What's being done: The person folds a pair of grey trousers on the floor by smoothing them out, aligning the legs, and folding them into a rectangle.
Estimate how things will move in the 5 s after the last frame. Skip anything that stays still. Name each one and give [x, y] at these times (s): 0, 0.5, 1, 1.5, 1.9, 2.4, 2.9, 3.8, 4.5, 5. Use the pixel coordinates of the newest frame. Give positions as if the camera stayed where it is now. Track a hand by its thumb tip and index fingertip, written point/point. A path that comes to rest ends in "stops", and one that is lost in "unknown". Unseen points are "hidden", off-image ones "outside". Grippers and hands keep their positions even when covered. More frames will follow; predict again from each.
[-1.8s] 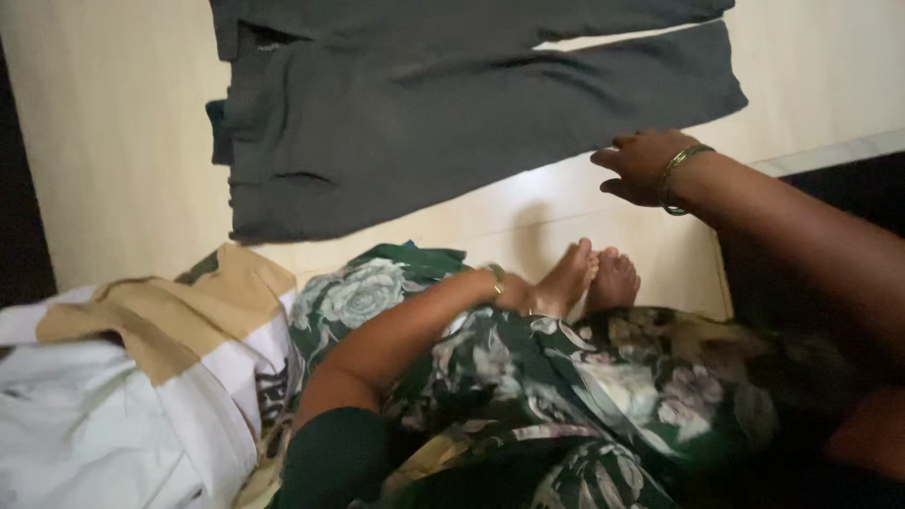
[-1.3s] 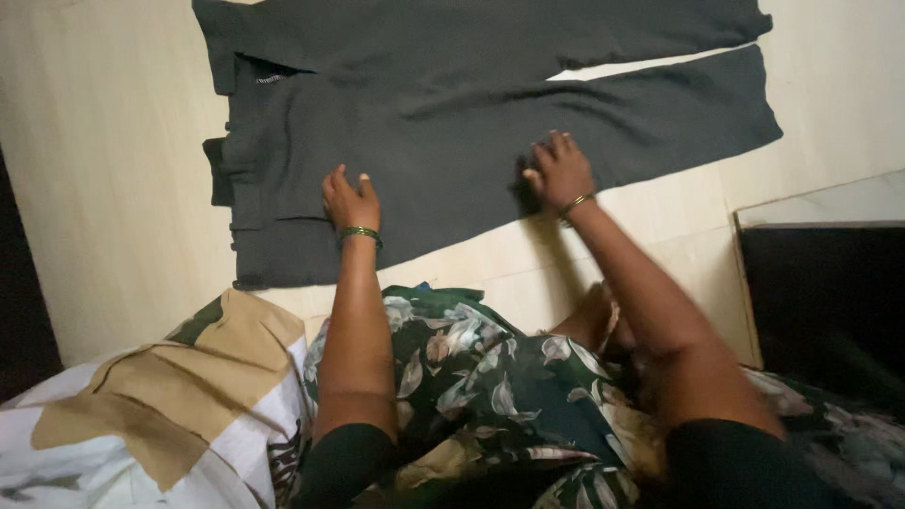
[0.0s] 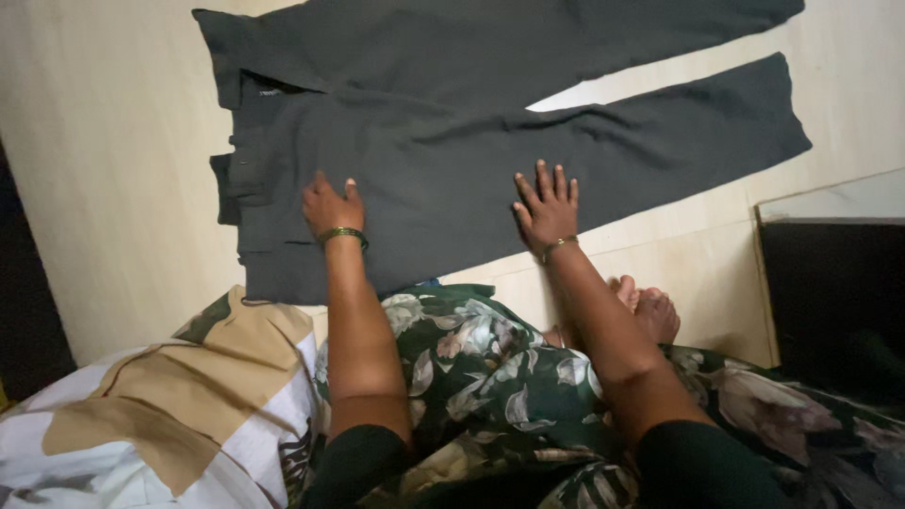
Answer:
grey trousers: [474, 127] [477, 133] [479, 137] [479, 157] [482, 155] [493, 151] stops
left hand: [354, 186]/[320, 178] [355, 190]/[320, 172] [363, 205]/[317, 190] [350, 203]/[322, 216] [385, 191]/[358, 164] [390, 194]/[353, 169] [387, 194]/[346, 170] stops
right hand: [519, 204]/[522, 175] [526, 105]/[536, 70] [523, 122]/[531, 88] [529, 153]/[540, 120] [585, 91]/[597, 64] [670, 100]/[704, 79] [690, 87]/[728, 71] [632, 78]/[657, 45] [655, 86]/[676, 60] [612, 151]/[641, 126]

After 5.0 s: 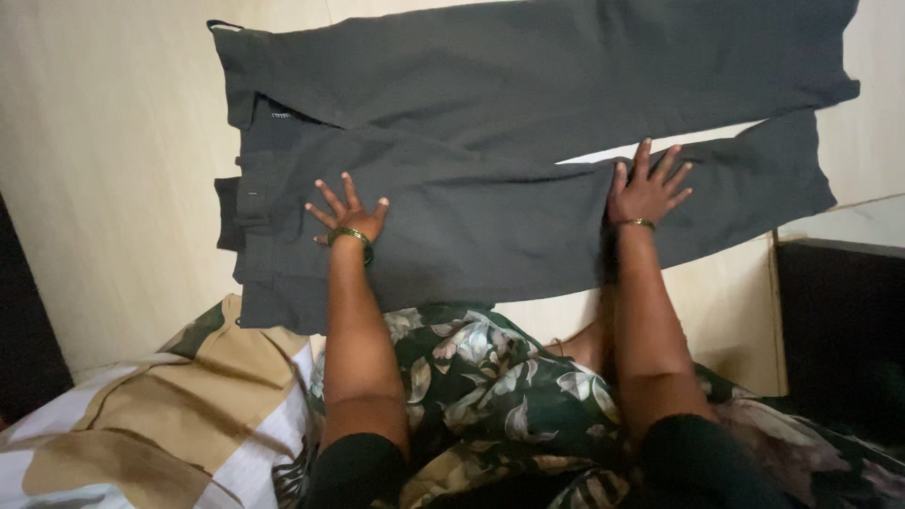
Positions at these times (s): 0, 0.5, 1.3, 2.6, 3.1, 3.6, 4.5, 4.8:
grey trousers: [502, 156] [507, 158] [507, 158] [516, 165] [535, 159] [510, 77] [507, 166] [508, 162]
left hand: [387, 201]/[343, 174] [388, 201]/[344, 173] [379, 204]/[349, 179] [297, 282]/[301, 286] [231, 250]/[233, 262] [198, 21]/[214, 40] [393, 204]/[355, 182] [497, 216]/[485, 187]
right hand: [620, 164]/[650, 139] [672, 140]/[698, 117] [681, 182]/[708, 162] [800, 203]/[801, 216] [893, 160]/[895, 163] unknown

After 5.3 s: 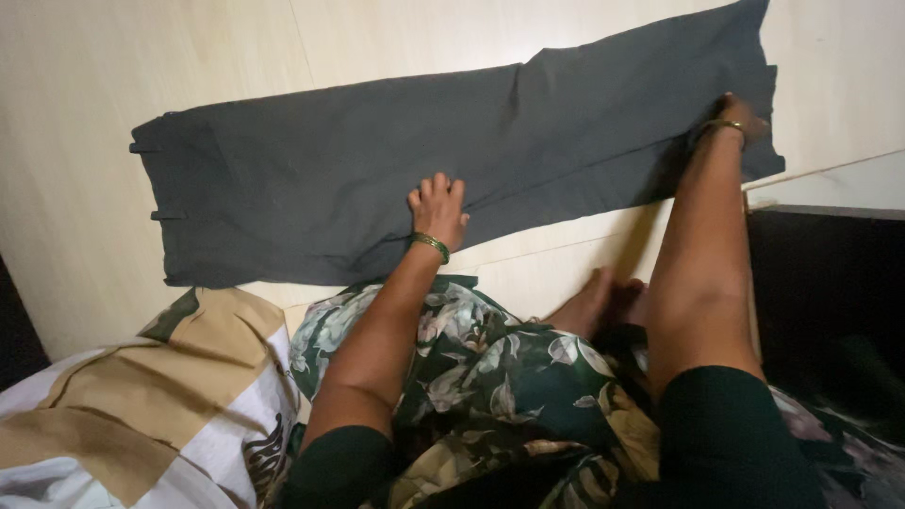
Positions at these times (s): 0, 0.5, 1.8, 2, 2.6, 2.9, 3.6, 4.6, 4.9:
grey trousers: [460, 156] [453, 152] [447, 160] [444, 159] [444, 159] [444, 159] [444, 159] [407, 167] [397, 170]
left hand: [465, 216]/[462, 188] [453, 200]/[455, 192] [456, 194]/[452, 175] [455, 207]/[442, 165] [455, 207]/[445, 164] [453, 204]/[442, 159] [430, 195]/[416, 150] [427, 180]/[418, 153] [419, 176]/[411, 153]
right hand: [732, 84]/[741, 102] [822, 23]/[803, 8] [806, 150]/[848, 158] [599, 128]/[623, 96] [674, 110]/[701, 82] [674, 114]/[703, 88] [667, 116]/[697, 87] [703, 147]/[734, 149] [715, 129]/[738, 124]

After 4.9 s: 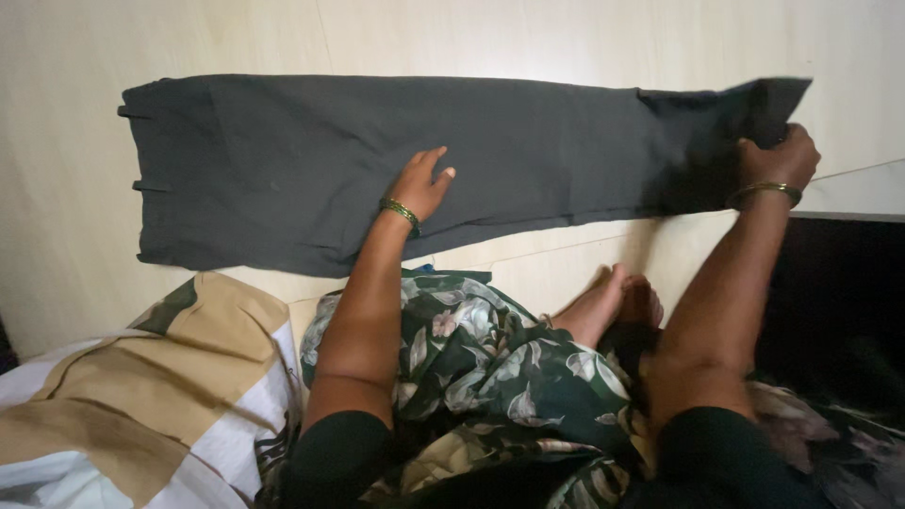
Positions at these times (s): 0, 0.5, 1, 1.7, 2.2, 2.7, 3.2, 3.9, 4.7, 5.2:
grey trousers: [438, 163] [376, 168] [373, 166] [371, 166] [403, 164] [380, 169] [367, 165] [362, 168] [370, 168] [446, 173]
left hand: [450, 172]/[442, 148] [447, 175]/[439, 153] [452, 176]/[445, 154] [457, 179]/[450, 156] [454, 177]/[447, 155] [457, 172]/[454, 153] [454, 174]/[431, 148] [445, 183]/[429, 142] [470, 220]/[464, 180] [481, 188]/[491, 165]
right hand: [740, 141]/[762, 137] [534, 157]/[547, 150] [533, 150]/[549, 118] [626, 154]/[652, 146] [660, 168]/[672, 159] [574, 160]/[588, 145] [457, 189]/[463, 175] [461, 169]/[469, 133] [534, 179]/[555, 167] [600, 172]/[617, 156]

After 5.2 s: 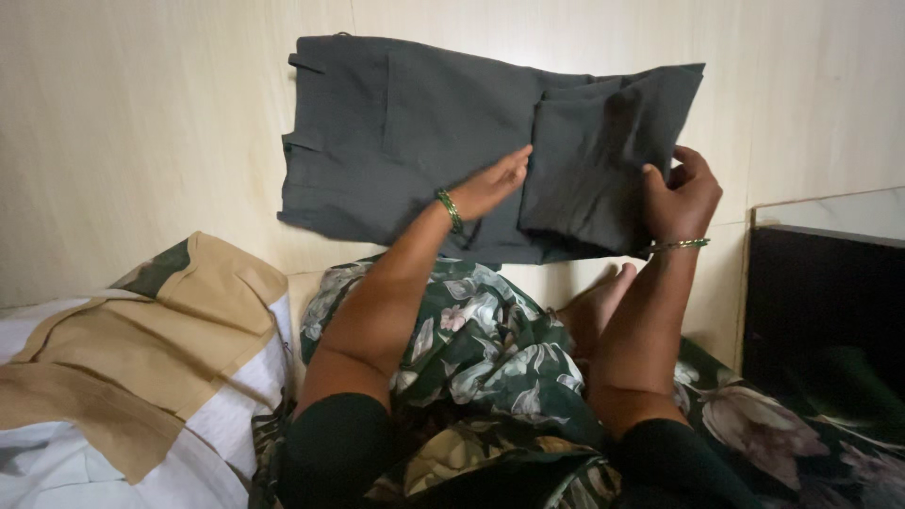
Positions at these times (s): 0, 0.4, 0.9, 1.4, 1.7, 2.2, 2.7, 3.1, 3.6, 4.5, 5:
grey trousers: [488, 153] [431, 141] [424, 149] [418, 149] [418, 149] [420, 152] [512, 162] [477, 161] [448, 148] [467, 178] [489, 190]
left hand: [523, 172]/[529, 149] [454, 117]/[469, 112] [429, 140]/[405, 109] [432, 137]/[406, 94] [473, 177]/[456, 119] [474, 180]/[458, 120] [516, 169]/[512, 134] [453, 114]/[472, 113] [409, 133]/[389, 124] [437, 142]/[435, 117] [483, 167]/[474, 118]
right hand: [648, 168]/[667, 152] [466, 179]/[477, 145] [481, 164]/[499, 127] [456, 174]/[462, 136] [489, 174]/[503, 140] [510, 181]/[531, 166] [584, 178]/[608, 148] [466, 181]/[495, 135] [438, 174]/[442, 149] [447, 196]/[470, 152] [525, 146]/[567, 98]

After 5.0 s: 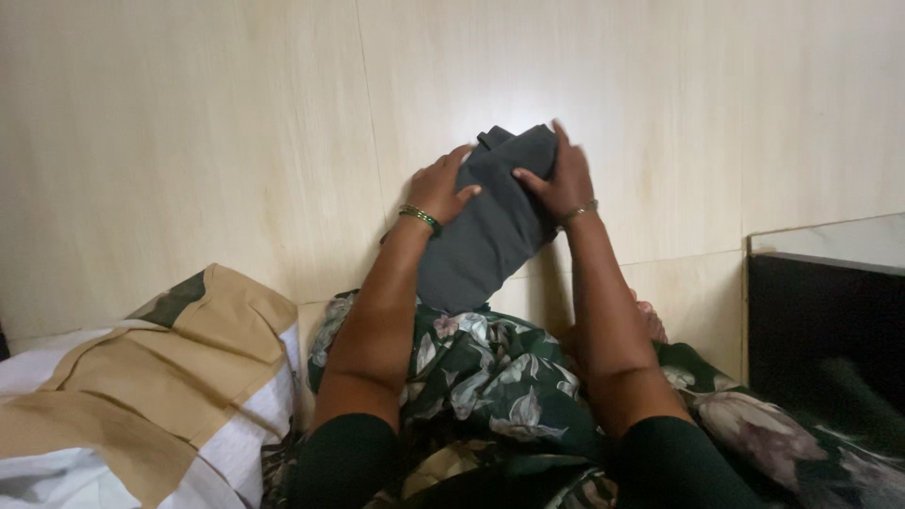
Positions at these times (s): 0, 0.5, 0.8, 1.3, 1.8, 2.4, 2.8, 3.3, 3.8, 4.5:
grey trousers: [484, 215] [516, 193] [519, 188] [515, 184] stops
left hand: [477, 193]/[467, 148] [472, 173]/[440, 130] [472, 166]/[432, 141] [463, 156]/[426, 137] [524, 191]/[523, 151] [487, 163]/[472, 127] [496, 168]/[485, 128] [512, 194]/[511, 158] [514, 201]/[514, 166] [531, 260]/[526, 222]
right hand: [516, 173]/[553, 127] [592, 174]/[604, 184] [590, 170]/[604, 182] [599, 156]/[596, 174] [534, 175]/[548, 141] [561, 140]/[577, 118] [557, 154]/[579, 123] [517, 183]/[533, 148] [520, 191]/[535, 155] [535, 247]/[547, 212]

